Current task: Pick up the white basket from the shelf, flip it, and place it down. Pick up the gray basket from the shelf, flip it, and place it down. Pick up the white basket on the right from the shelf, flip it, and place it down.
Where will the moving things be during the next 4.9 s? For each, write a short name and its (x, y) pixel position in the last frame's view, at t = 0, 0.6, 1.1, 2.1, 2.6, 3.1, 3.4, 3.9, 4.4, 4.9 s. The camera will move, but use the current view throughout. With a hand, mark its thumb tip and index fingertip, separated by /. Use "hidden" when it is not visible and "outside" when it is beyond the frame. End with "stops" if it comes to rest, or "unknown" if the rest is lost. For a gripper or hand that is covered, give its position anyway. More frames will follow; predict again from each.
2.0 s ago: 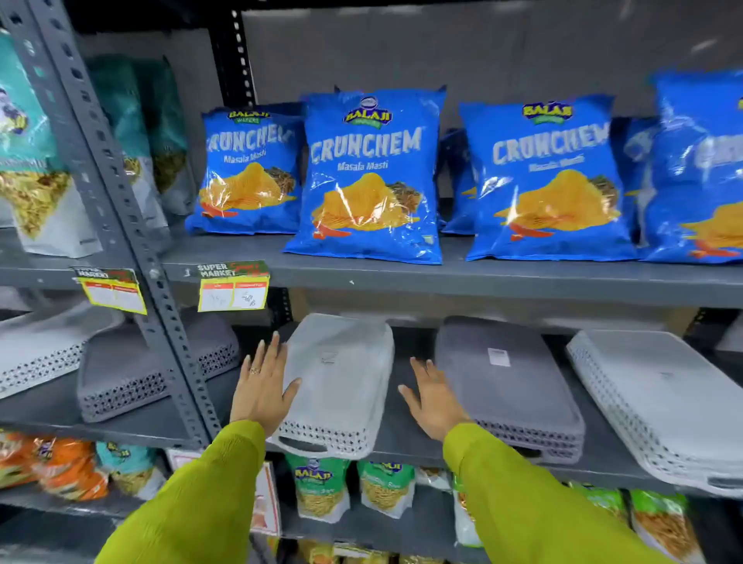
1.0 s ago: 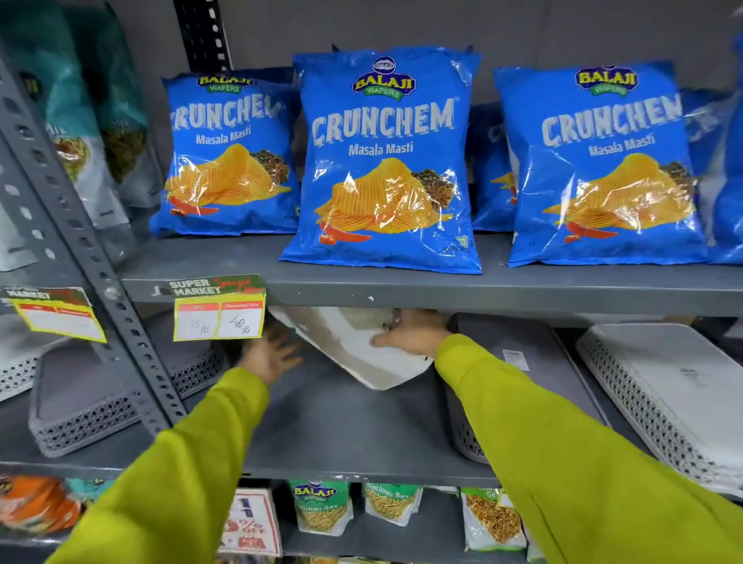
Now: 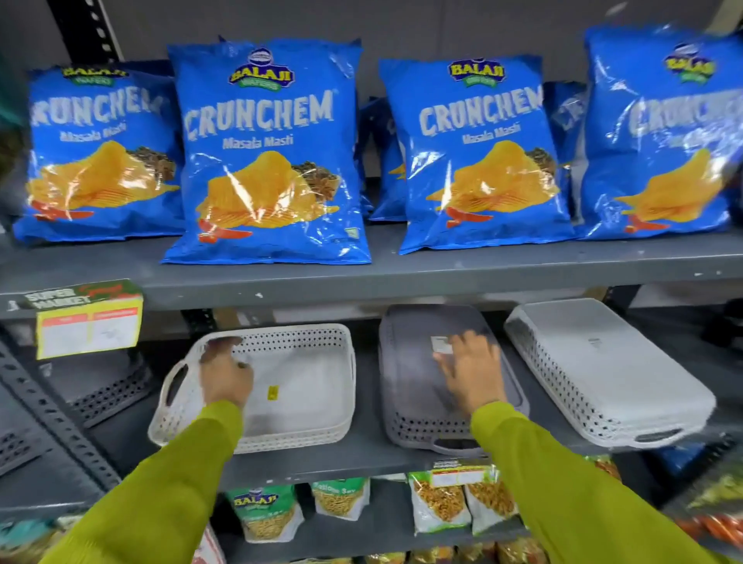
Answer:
white perforated plastic basket: (265, 390) (265, 390) (265, 390) (265, 390) (265, 390) (265, 390) (265, 390) (265, 390) (265, 390) (236, 393)
gray perforated plastic basket: (439, 378) (470, 375) (493, 326) (483, 372) (550, 358) (550, 358) (550, 358) (550, 358) (550, 358) (527, 363)
white perforated plastic basket: (606, 370) (606, 370) (606, 370) (606, 370) (583, 379) (586, 387) (585, 347) (585, 362) (580, 361) (604, 362)
left hand: (234, 374)/(239, 351) (431, 358)/(396, 347) (376, 291)/(397, 296) (399, 373)/(376, 329) (560, 322)/(541, 301) (588, 306)/(543, 310) (547, 279)/(514, 286) (561, 351)/(558, 344) (440, 325)/(436, 315) (374, 397)/(345, 388)
right hand: (438, 357)/(454, 355) (493, 381)/(493, 387) (513, 335)/(524, 293) (532, 362)/(539, 374) (664, 388)/(702, 407) (702, 391)/(698, 404) (718, 356)/outside (741, 384)/(731, 377) (674, 374)/(655, 360) (540, 381)/(546, 370)

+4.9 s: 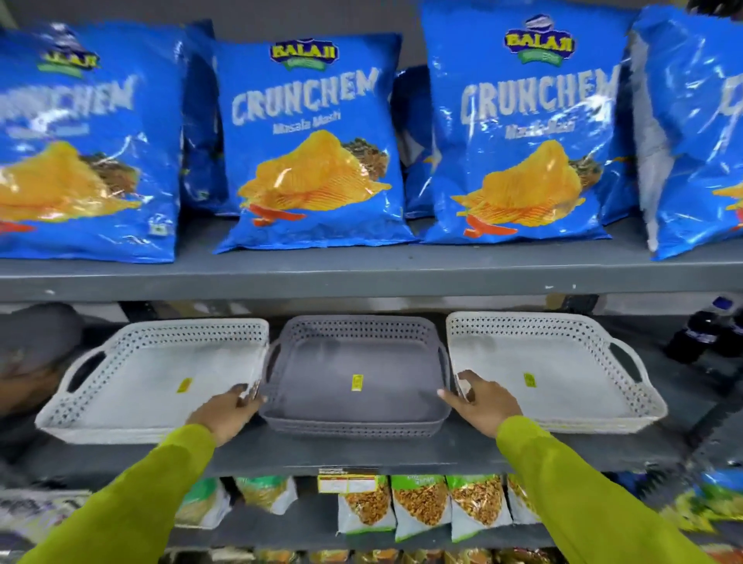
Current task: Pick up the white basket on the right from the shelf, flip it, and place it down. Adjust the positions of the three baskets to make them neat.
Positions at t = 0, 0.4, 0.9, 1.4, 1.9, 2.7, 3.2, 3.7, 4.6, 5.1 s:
white perforated plastic basket: (168, 381) (176, 382) (182, 379) (186, 364) (179, 379) (172, 386) stops
gray perforated plastic basket: (356, 376) (337, 375) (324, 360) (323, 351) (316, 377) (306, 401) stops
white perforated plastic basket: (546, 373) (528, 373) (504, 359) (493, 349) (504, 373) (508, 397) stops
left hand: (265, 397)/(246, 386) (263, 392)/(248, 373) (264, 387)/(261, 369) (266, 372)/(259, 358) (256, 399)/(249, 384) (246, 416)/(238, 401) stops
right hand: (436, 391)/(457, 379) (442, 406)/(454, 385) (434, 391)/(444, 373) (427, 371)/(438, 355) (431, 393)/(443, 379) (425, 405)/(442, 405) (431, 409)/(442, 411) (432, 408)/(445, 404) (433, 407)/(444, 402) (434, 407)/(445, 398)

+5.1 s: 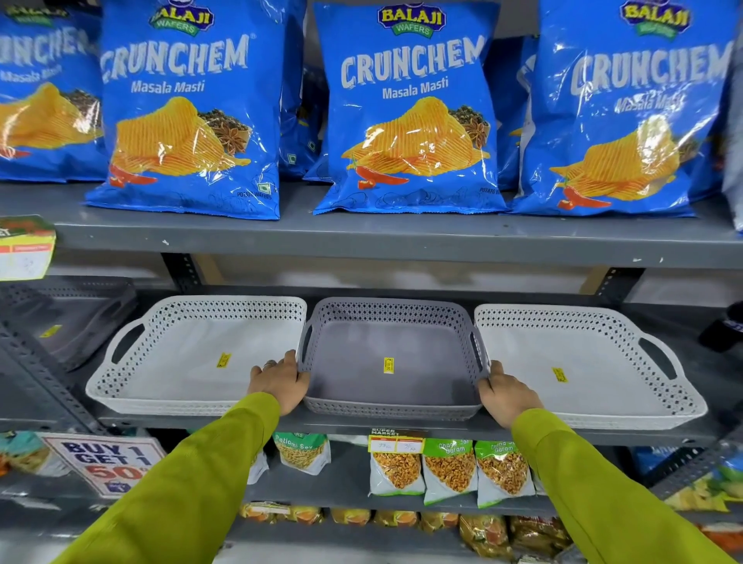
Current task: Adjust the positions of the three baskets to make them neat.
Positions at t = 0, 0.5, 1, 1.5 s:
right hand: (483, 377)/(492, 370) (481, 379)/(495, 358) (484, 378)/(499, 352) (484, 374)/(503, 352)

